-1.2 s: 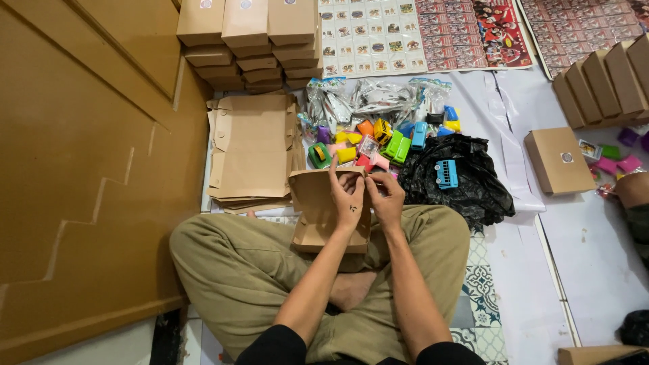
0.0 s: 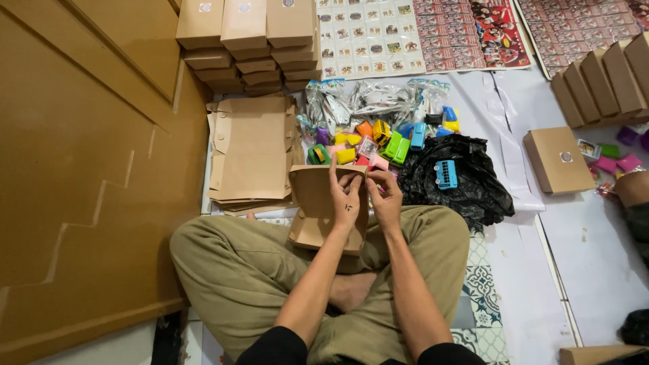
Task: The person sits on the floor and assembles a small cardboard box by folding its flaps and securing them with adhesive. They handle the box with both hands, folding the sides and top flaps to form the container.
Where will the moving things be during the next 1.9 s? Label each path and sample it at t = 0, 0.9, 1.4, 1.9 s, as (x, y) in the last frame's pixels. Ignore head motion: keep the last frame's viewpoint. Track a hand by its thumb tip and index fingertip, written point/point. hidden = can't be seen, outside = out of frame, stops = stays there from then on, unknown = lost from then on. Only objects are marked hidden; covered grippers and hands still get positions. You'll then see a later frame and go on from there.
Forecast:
right hand: (368, 179)/(370, 171) (364, 179)/(367, 174) (367, 183)/(367, 171) (350, 199)/(358, 168)

